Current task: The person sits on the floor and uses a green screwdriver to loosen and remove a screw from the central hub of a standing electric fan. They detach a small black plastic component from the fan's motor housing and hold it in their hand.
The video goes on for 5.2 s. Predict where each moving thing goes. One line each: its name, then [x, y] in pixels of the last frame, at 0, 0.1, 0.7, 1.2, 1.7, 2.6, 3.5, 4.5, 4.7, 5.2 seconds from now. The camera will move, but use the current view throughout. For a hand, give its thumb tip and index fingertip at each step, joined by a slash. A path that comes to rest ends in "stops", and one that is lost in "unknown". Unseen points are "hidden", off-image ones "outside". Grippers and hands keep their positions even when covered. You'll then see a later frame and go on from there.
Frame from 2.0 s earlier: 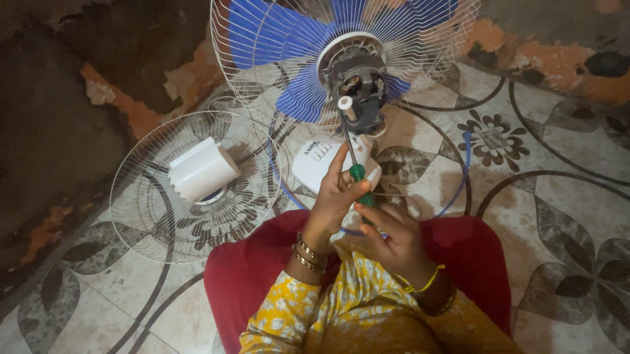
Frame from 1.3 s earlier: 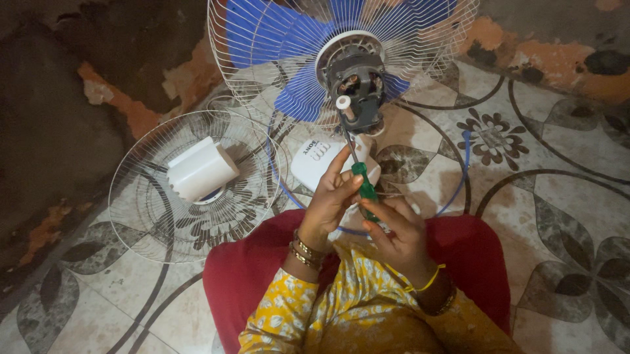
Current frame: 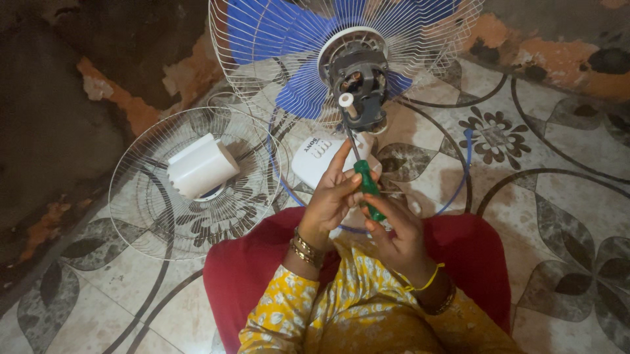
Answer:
green-handled screwdriver: [362, 170] [361, 170] [363, 169] [361, 170] [360, 167] [349, 166] [344, 168] [403, 163] [433, 153] [419, 153]
black plastic gearbox with white knob: [363, 110] [363, 110] [363, 110] [363, 110] [363, 110] [363, 110] [363, 110] [363, 110] [338, 102] [344, 104]
left hand: [358, 176]/[350, 141] [358, 176]/[349, 141] [356, 175]/[363, 145] [365, 171]/[362, 146] [353, 169]/[360, 143] [340, 154]/[351, 140] [342, 157]/[345, 143] [327, 158]/[323, 132] [336, 159]/[322, 123] [355, 164]/[332, 123]
right hand: [368, 219]/[368, 196] [367, 220]/[369, 193] [374, 218]/[373, 194] [364, 220]/[363, 198] [358, 216]/[355, 187] [333, 201]/[339, 192] [342, 207]/[348, 180] [433, 193]/[438, 177] [458, 180]/[469, 171] [447, 187]/[453, 169]

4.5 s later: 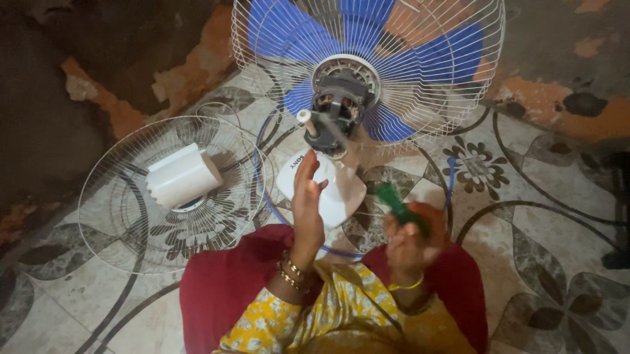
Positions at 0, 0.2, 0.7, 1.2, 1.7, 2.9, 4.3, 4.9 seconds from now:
green-handled screwdriver: [386, 193] [414, 184] [400, 184] [406, 177] [400, 185] [392, 66] [420, 68] [384, 37]
black plastic gearbox with white knob: [323, 135] [322, 135] [328, 136] [331, 135] [330, 134] [333, 137] [335, 151] [341, 174]
electric fan with blue blades: [344, 89] [343, 89] [347, 90] [347, 90] [346, 90] [345, 90] [336, 102] [343, 109]
left hand: [311, 183]/[310, 156] [321, 185]/[309, 148] [339, 191]/[318, 149] [352, 189]/[327, 153] [356, 191]/[326, 152] [347, 154]/[318, 137] [342, 168]/[304, 149] [313, 102]/[310, 89]
right hand: [413, 224]/[419, 208] [438, 212]/[447, 204] [427, 218]/[433, 201] [415, 209]/[427, 195] [411, 217]/[425, 205] [422, 15]/[418, 20] [382, 80]/[373, 81] [355, 70]/[348, 69]

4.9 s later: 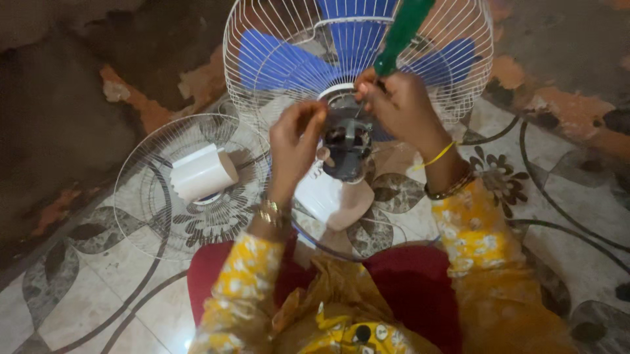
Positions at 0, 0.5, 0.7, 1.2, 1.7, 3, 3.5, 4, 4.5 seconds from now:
green-handled screwdriver: [387, 59] [364, 49] [362, 44] [360, 56] [357, 63] [373, 84] [384, 91] stops
black plastic gearbox with white knob: [342, 163] [342, 163] [342, 163] [342, 163] [342, 163] [346, 162] [344, 166] [342, 165] [331, 156]
left hand: [323, 111]/[322, 101] [363, 63]/[364, 39] [362, 61]/[363, 36] [357, 73]/[356, 53] [356, 80]/[354, 65] [333, 165]/[334, 166] [328, 171]/[333, 164] [325, 168]/[333, 164] [311, 156]/[325, 158]
right hand: [361, 86]/[356, 85] [355, 99]/[352, 89] [389, 51]/[393, 5] [343, 44]/[351, 2] [339, 54]/[343, 8] [366, 69]/[372, 28] [384, 71]/[391, 30] [384, 72]/[395, 33] [381, 66]/[391, 31]

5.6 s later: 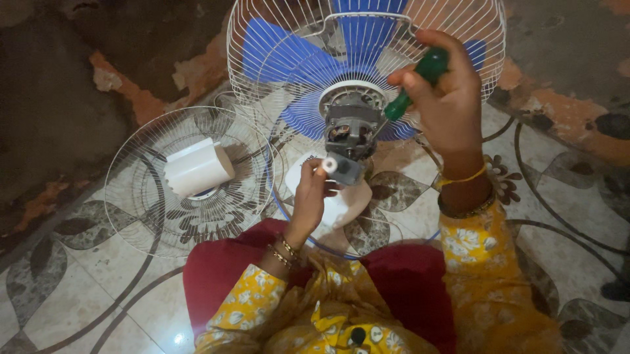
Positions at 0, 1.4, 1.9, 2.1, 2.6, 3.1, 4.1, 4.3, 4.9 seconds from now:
green-handled screwdriver: [399, 106] [399, 128] [408, 132] [409, 134] [405, 136] [360, 194] [391, 168] [389, 168] [394, 161]
black plastic gearbox with white knob: [342, 169] [316, 159] [324, 168] [325, 165] [316, 163] [323, 164] [327, 173] stops
left hand: [321, 167]/[325, 161] [333, 177]/[290, 147] [335, 182]/[309, 151] [336, 179]/[311, 146] [332, 176]/[304, 147] [343, 171]/[312, 142] [345, 178]/[314, 146] [347, 181]/[317, 152] [347, 182]/[319, 152]
right hand: [407, 78]/[420, 40] [423, 104]/[446, 86] [436, 109]/[462, 93] [438, 112]/[463, 96] [435, 115]/[461, 98] [345, 213]/[371, 198] [399, 176]/[434, 155] [399, 174]/[434, 153] [407, 164]/[442, 148]

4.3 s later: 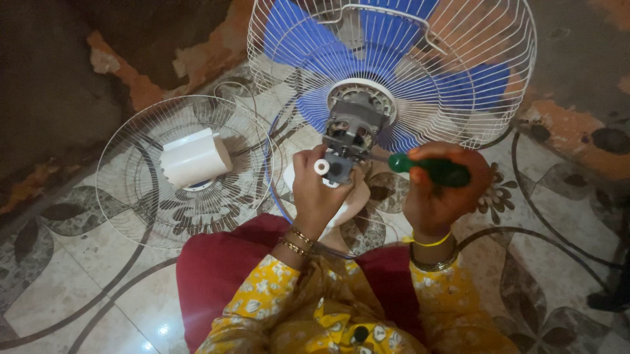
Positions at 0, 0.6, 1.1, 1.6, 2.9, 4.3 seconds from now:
green-handled screwdriver: [405, 163] [409, 157] [408, 157] [413, 154] [419, 182] [429, 140]
black plastic gearbox with white knob: [335, 167] [336, 168] [329, 162] [343, 167] [412, 154] [434, 99]
left hand: [353, 175]/[325, 145] [354, 176]/[327, 145] [347, 168]/[323, 139] [353, 181]/[329, 150] [357, 162]/[354, 138] [376, 157]/[383, 110]
right hand: [414, 170]/[451, 151] [422, 160]/[459, 146] [420, 160]/[458, 144] [429, 157]/[465, 143] [391, 168]/[413, 139] [423, 102]/[434, 89]

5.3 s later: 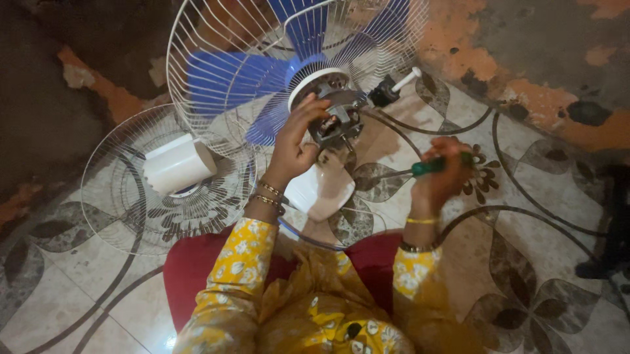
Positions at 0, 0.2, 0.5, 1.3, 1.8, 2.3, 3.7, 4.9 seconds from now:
green-handled screwdriver: [418, 169] [432, 184] [417, 168] [458, 158] [439, 169] [435, 167] [420, 170] [428, 192]
black plastic gearbox with white knob: [387, 91] [387, 91] [387, 91] [387, 91] [387, 91] [387, 91] [387, 91] [332, 171]
left hand: [311, 144]/[324, 116] [306, 142]/[318, 118] [303, 136]/[316, 117] [330, 179]/[332, 174] [341, 192]/[347, 184] [345, 192]/[348, 186] [358, 138]/[374, 138] [321, 157]/[352, 149]
right hand: [456, 139]/[447, 144] [509, 200]/[484, 176] [478, 178]/[458, 168] [493, 174]/[493, 173] [474, 181]/[477, 177] [452, 183]/[458, 172] [434, 179]/[450, 173] [465, 192]/[491, 176]

